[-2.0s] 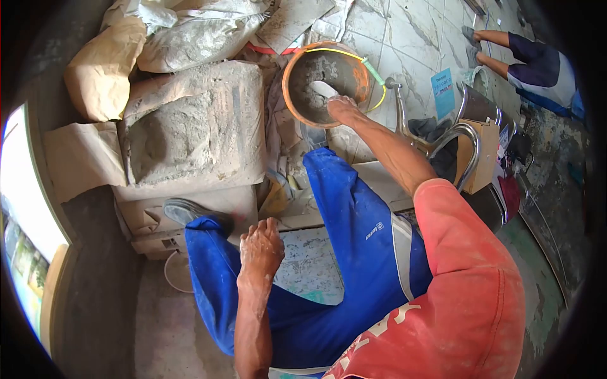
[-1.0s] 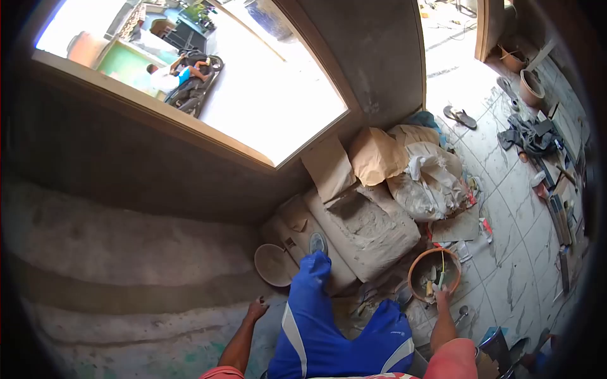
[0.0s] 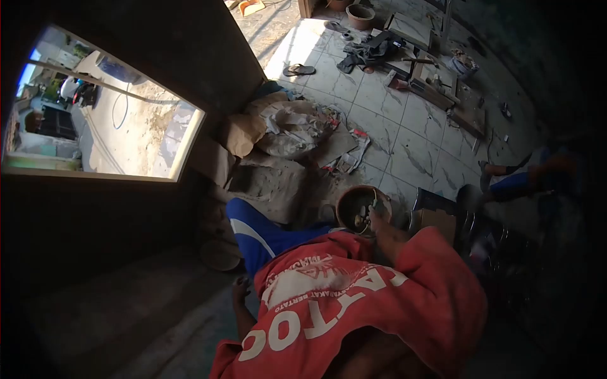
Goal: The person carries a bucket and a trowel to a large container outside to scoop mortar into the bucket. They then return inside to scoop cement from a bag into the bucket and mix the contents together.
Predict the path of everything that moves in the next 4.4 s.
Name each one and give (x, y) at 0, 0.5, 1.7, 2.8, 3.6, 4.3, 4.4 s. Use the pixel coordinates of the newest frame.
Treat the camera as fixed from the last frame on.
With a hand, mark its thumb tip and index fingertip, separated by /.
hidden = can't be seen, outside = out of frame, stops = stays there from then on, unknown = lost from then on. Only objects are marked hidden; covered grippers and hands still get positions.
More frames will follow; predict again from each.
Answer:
orange bucket with yellow handle: (362, 208) (368, 214) (374, 152) stops
metal trowel with wooden handle: (360, 217) (365, 221) (370, 152) (376, 149) (371, 143) hidden hidden
left hand: (247, 279)/(243, 276) (256, 266)/(253, 263) (279, 185)/(273, 184) (316, 178)/(312, 172) (273, 128)/(271, 132) (261, 137)/(259, 136) (258, 135)/(257, 135)
right hand: (371, 209)/(370, 213) (378, 212)/(377, 216) (381, 154)/(381, 158) (372, 160)/(377, 163) (373, 157)/(380, 157) (302, 129)/(301, 126) (304, 131)/(303, 130)

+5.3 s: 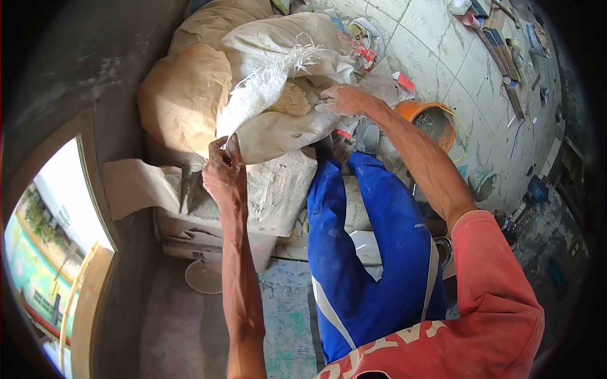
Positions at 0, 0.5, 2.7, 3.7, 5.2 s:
metal trowel with wooden handle: (321, 101) (385, 122) (426, 139) (413, 136) (407, 144)
white woven sack: (283, 90) (290, 78) (288, 85) stops
left hand: (234, 138)/(226, 144) (251, 128)/(237, 131) (361, 222)/(350, 209) (363, 218)/(354, 204) (366, 215)/(358, 200)
right hand: (319, 110)/(324, 98) (406, 156)/(404, 145) (432, 159)/(433, 156) (408, 152)/(407, 154) (408, 160)/(408, 156)

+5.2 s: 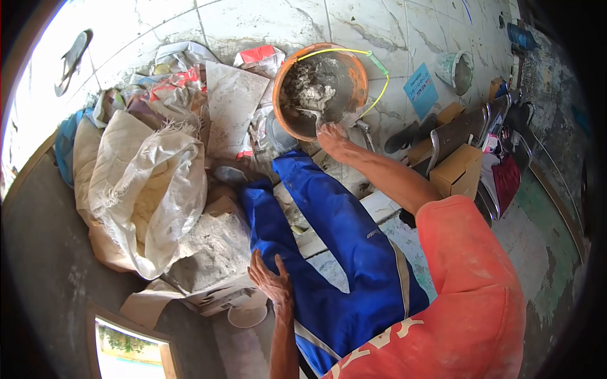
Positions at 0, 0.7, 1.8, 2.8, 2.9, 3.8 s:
metal trowel with wooden handle: (312, 114) (322, 114) (329, 99) (317, 107) (333, 114) (316, 102)
right hand: (326, 129)/(325, 123) (336, 130)/(335, 124) (324, 104)/(328, 114) (322, 133)/(322, 126) (334, 134)/(335, 130) (319, 123)/(325, 122)

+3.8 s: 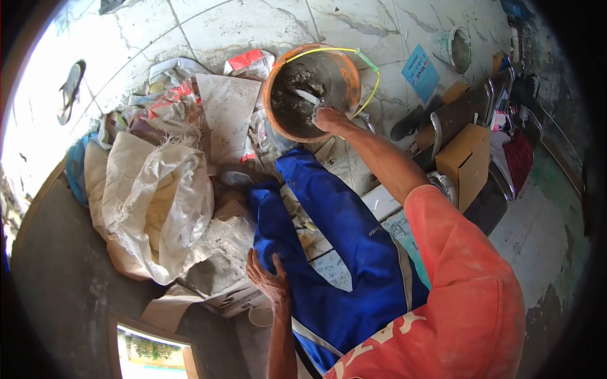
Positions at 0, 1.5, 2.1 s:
metal trowel with wooden handle: (309, 99) (313, 102) (326, 92)
right hand: (315, 119)/(321, 117) (307, 122)/(312, 119) (319, 98)/(325, 105)

